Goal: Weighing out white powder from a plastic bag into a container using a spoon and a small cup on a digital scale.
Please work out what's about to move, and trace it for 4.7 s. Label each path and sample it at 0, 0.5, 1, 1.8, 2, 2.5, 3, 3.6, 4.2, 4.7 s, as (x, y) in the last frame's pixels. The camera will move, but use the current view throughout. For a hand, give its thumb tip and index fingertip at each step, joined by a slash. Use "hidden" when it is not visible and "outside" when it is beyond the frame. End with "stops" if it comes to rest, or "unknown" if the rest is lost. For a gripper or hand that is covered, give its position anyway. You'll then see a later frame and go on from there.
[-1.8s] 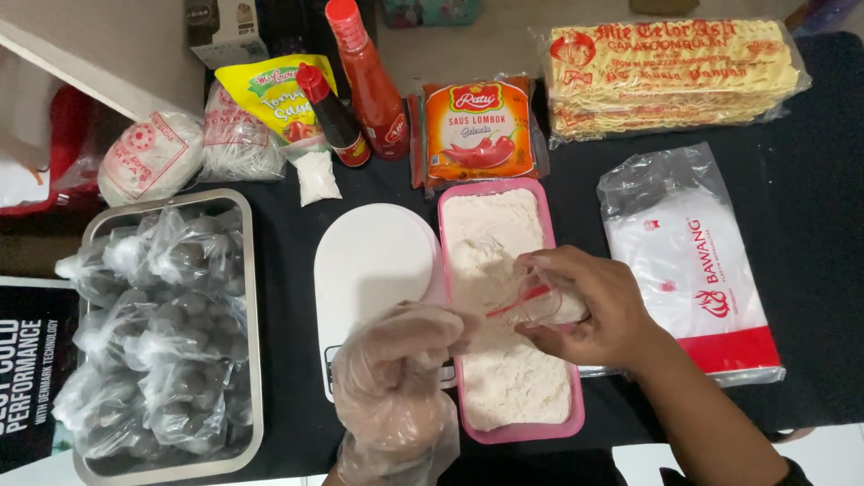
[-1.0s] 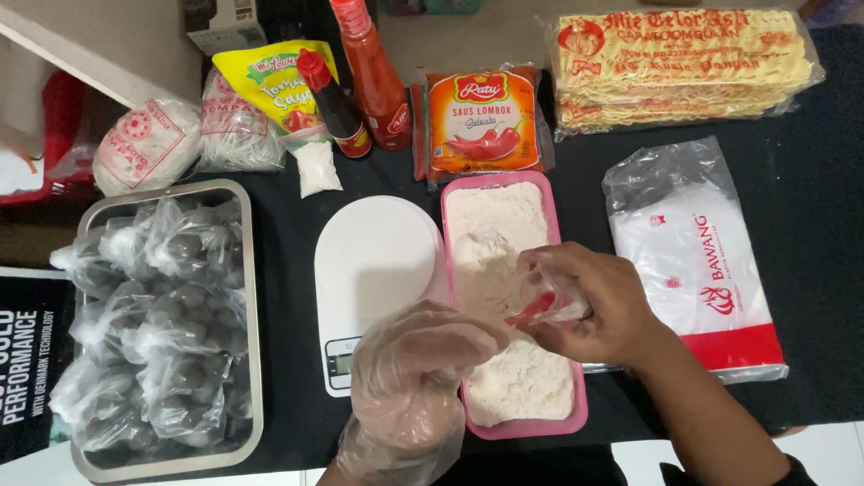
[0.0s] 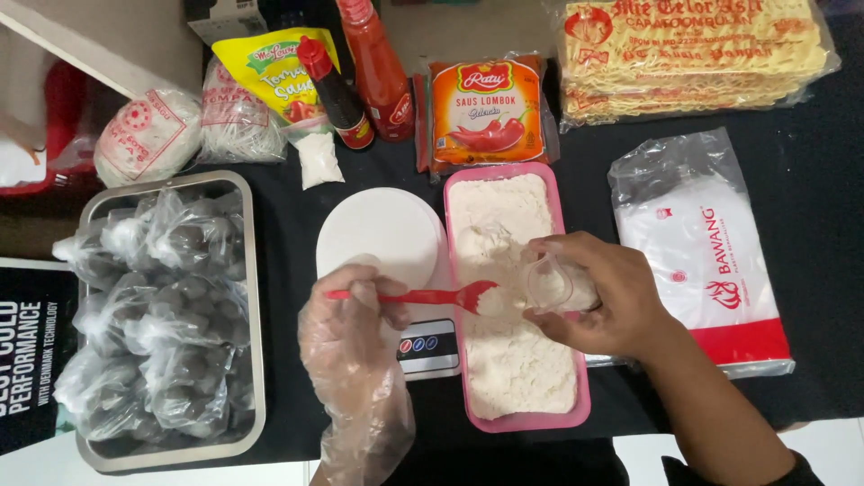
red plastic spoon: (421, 296) (485, 298) (519, 300) (539, 301) (540, 298) (521, 290) (467, 297) (403, 281) stops
small clear bag of white powder: (560, 285) (560, 290) (560, 291) (560, 292) (562, 292) (562, 290) (590, 254) (569, 264) (531, 307) (539, 316)
left hand: (357, 289)/(379, 276) (444, 296)/(454, 289) (441, 316)/(461, 312) (472, 299)/(497, 303) (469, 307)/(496, 308) (440, 302)/(461, 302) (434, 279)/(447, 262) (487, 311)/(471, 299) (505, 288)/(520, 279) (529, 297)/(530, 288)
right hand: (526, 316)/(539, 248) (518, 320)/(538, 252) (522, 317)/(537, 251) (523, 323)/(539, 256) (525, 324)/(540, 254) (532, 313)/(546, 243) (610, 247)/(583, 203) (580, 250)/(582, 217) (550, 290)/(551, 280) (552, 296)/(553, 291)

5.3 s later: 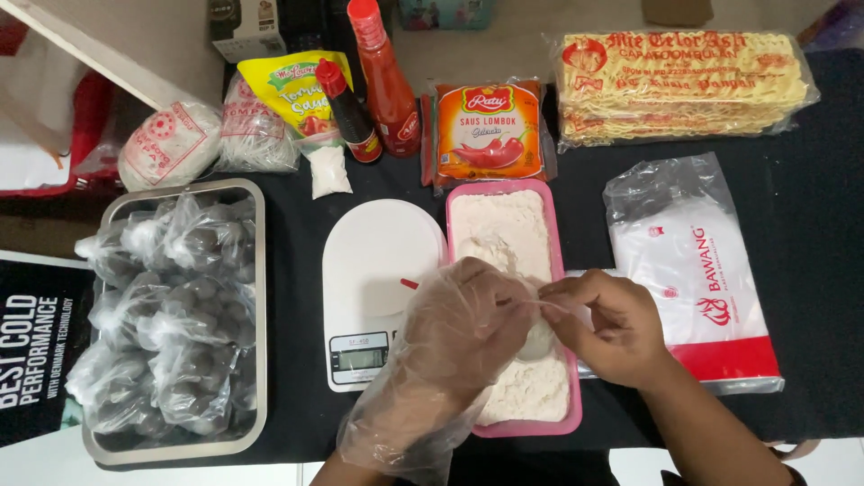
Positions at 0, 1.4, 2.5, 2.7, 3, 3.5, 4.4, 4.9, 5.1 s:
small clear bag of white powder: (536, 328) (530, 319) (552, 318) (558, 319) (560, 322) (554, 322) (284, 195) (310, 194) (318, 191)
left hand: (528, 307)/(529, 296) (522, 301)/(521, 318) (526, 324)/(506, 332) (530, 326)/(509, 333) (525, 338)/(527, 332) (517, 315)/(522, 324) (236, 201)/(264, 197) (277, 186)/(299, 168) (277, 187)/(298, 152)
right hand: (549, 312)/(554, 306) (552, 308)/(519, 292) (557, 307)/(562, 305) (564, 306)/(564, 313) (564, 312)/(565, 317) (577, 306)/(566, 299) (603, 270)/(597, 253) (593, 273)/(587, 255) (593, 270)/(587, 256)

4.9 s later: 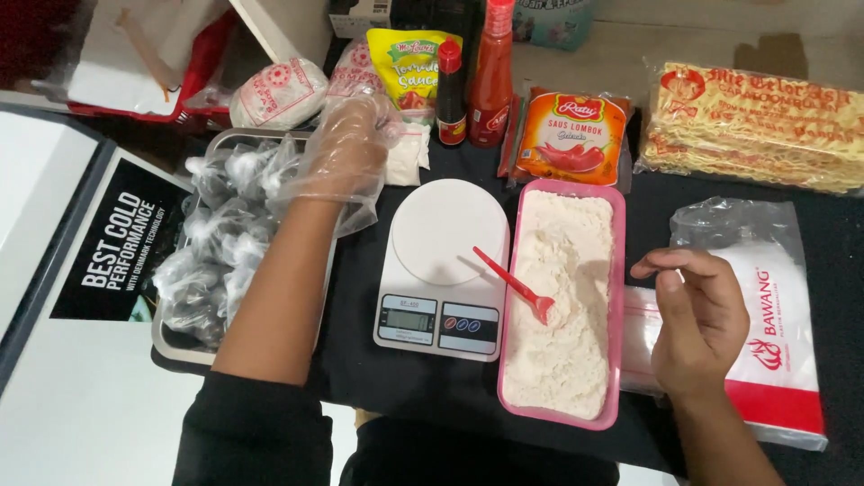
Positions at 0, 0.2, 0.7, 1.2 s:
left hand: (377, 143)/(399, 131) (375, 145)/(400, 118) (394, 119)/(397, 114) (380, 113)/(391, 111)

